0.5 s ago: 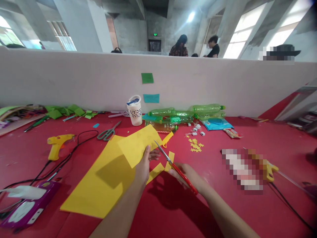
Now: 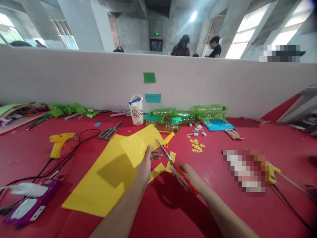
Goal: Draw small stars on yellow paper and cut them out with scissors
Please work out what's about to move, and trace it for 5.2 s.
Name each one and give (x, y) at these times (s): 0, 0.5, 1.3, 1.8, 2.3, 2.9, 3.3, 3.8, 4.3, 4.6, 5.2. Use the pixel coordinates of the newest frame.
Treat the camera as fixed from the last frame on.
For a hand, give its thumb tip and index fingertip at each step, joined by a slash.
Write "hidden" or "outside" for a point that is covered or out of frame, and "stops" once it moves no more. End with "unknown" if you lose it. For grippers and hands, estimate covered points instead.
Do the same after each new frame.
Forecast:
red-handled scissors: (177, 168) (177, 167) (176, 168) (178, 166) (179, 164) (178, 164) (178, 164) (179, 163) (179, 163) (184, 158) (182, 158)
small yellow paper piece with drawn stars: (142, 145) (143, 145) (145, 145) (149, 146) (152, 148) (152, 148) (154, 149) (156, 150) (154, 149) (163, 153) (160, 150)
left hand: (140, 147)/(148, 152) (142, 147)/(148, 154) (144, 148)/(151, 155) (146, 149)/(154, 158) (149, 150)/(156, 161) (149, 151)/(156, 162) (153, 152)/(159, 166) (154, 154)/(160, 166) (153, 152)/(157, 163) (160, 160)/(165, 173) (151, 154)/(152, 151)
right hand: (159, 167)/(164, 177) (157, 170)/(166, 177) (158, 166)/(163, 176) (159, 165)/(164, 174) (160, 165)/(165, 174) (161, 164)/(163, 173) (160, 164)/(162, 173) (161, 163)/(162, 172) (161, 162)/(164, 170) (164, 162)/(169, 166) (164, 161)/(168, 168)

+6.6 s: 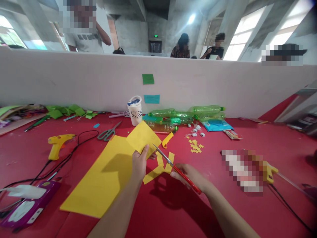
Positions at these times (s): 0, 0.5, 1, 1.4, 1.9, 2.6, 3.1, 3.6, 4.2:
small yellow paper piece with drawn stars: (143, 139) (145, 139) (145, 139) (145, 139) (149, 141) (149, 144) (153, 146) (155, 149) (155, 150)
left hand: (139, 147)/(142, 148) (141, 147)/(145, 152) (141, 147)/(144, 149) (140, 147)/(143, 149) (144, 149)/(148, 153) (140, 149)/(140, 148) (143, 150)/(144, 147) (145, 152)/(145, 150) (139, 149)/(140, 147)
right hand: (161, 177)/(170, 179) (161, 175)/(169, 179) (161, 172)/(168, 178) (160, 170)/(166, 178) (160, 174)/(169, 178) (160, 170)/(167, 178) (160, 170)/(168, 177) (160, 173)/(168, 177) (160, 169)/(168, 177)

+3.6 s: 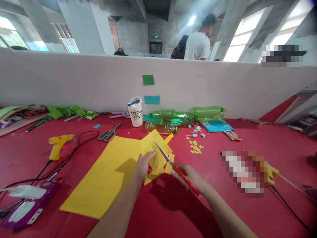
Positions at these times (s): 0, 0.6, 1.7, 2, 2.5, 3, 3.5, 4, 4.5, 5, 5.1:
red-handled scissors: (176, 169) (176, 168) (176, 169) (176, 169) (180, 162) (184, 159) (179, 172) (178, 171) (178, 170) stops
small yellow paper piece with drawn stars: (155, 149) (155, 151) (159, 157) (160, 157) (163, 164) (170, 161) (142, 141) (146, 141) stops
left hand: (145, 153)/(145, 151) (139, 150)/(140, 147) (148, 154)/(148, 152) (150, 154)/(150, 153) (154, 158)/(155, 158) (159, 163)/(160, 163) (137, 146)/(133, 151) (140, 148)/(136, 153) stops
right hand: (160, 174)/(168, 178) (160, 170)/(168, 178) (158, 171)/(165, 177) (158, 168)/(164, 177) (161, 163)/(165, 170) (166, 163)/(171, 166) (162, 178)/(172, 177) (161, 177)/(171, 180) (162, 173)/(169, 179) stops

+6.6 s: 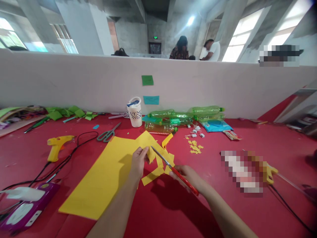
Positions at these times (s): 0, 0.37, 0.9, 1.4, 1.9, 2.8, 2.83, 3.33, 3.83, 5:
red-handled scissors: (175, 172) (175, 172) (175, 170) (175, 170) (175, 170) (174, 170) (174, 170) (174, 170) (174, 170) (183, 162)
small yellow paper piece with drawn stars: (150, 145) (151, 147) (153, 148) (153, 148) (155, 151) (159, 157) (159, 157) (159, 157) (160, 159) (158, 167)
left hand: (138, 148)/(137, 154) (139, 149)/(138, 155) (142, 151)/(142, 155) (139, 149)/(139, 153) (141, 150)/(140, 155) (145, 152)/(145, 157) (145, 152)/(144, 157) (145, 152)/(145, 156) (146, 154)/(146, 158) (148, 159)/(146, 162)
right hand: (159, 174)/(168, 181) (159, 176)/(169, 181) (159, 173)/(168, 180) (159, 173)/(167, 180) (159, 175)/(168, 180) (158, 176)/(167, 179) (158, 177)/(167, 179) (158, 171)/(164, 180) (157, 177)/(166, 180) (164, 160)/(169, 170)

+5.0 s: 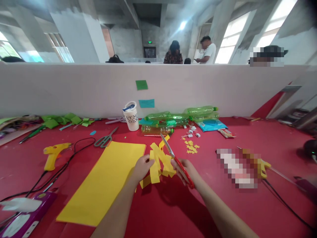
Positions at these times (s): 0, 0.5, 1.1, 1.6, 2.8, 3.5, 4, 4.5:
red-handled scissors: (177, 161) (184, 157) (183, 157) (180, 158) (182, 156) (183, 156) (179, 158) (170, 169)
small yellow paper piece with drawn stars: (155, 168) (158, 152) hidden hidden hidden (158, 159) (147, 146) (137, 147)
left hand: (145, 161)/(143, 164) (159, 180)/(158, 164) (158, 161)/(155, 152) (150, 148)/(152, 145) unknown
right hand: (159, 161)/(165, 170) (165, 154)/(169, 163) (166, 155)/(169, 164) (164, 158)/(168, 164) (162, 161)/(167, 163) (161, 162)/(167, 161) (161, 165)/(166, 167) (154, 175)/(160, 179)

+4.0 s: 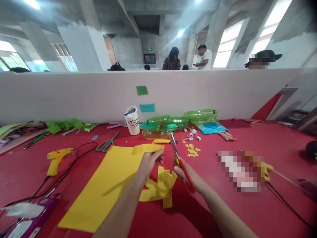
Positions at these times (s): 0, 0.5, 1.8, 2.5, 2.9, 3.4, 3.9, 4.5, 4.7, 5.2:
red-handled scissors: (179, 161) (171, 172) (172, 172) (171, 172) (172, 171) (172, 171) (172, 172) (170, 172) stops
small yellow paper piece with drawn stars: (148, 149) (137, 151) (136, 149) (136, 149) (137, 148) (137, 148) (137, 149) (139, 158) (139, 159) (138, 163)
left hand: (152, 152)/(153, 159) (144, 154)/(146, 162) (142, 154)/(144, 162) (142, 154)/(144, 162) (142, 154)/(144, 162) (142, 154)/(144, 162) (141, 154)/(143, 164) (141, 154)/(143, 165) stops
right hand: (162, 168)/(166, 170) (155, 178)/(161, 183) (154, 178)/(161, 182) (155, 177)/(162, 182) (155, 176)/(162, 183) (156, 175)/(163, 182) (155, 177)/(164, 181) (156, 175)/(159, 185) stops

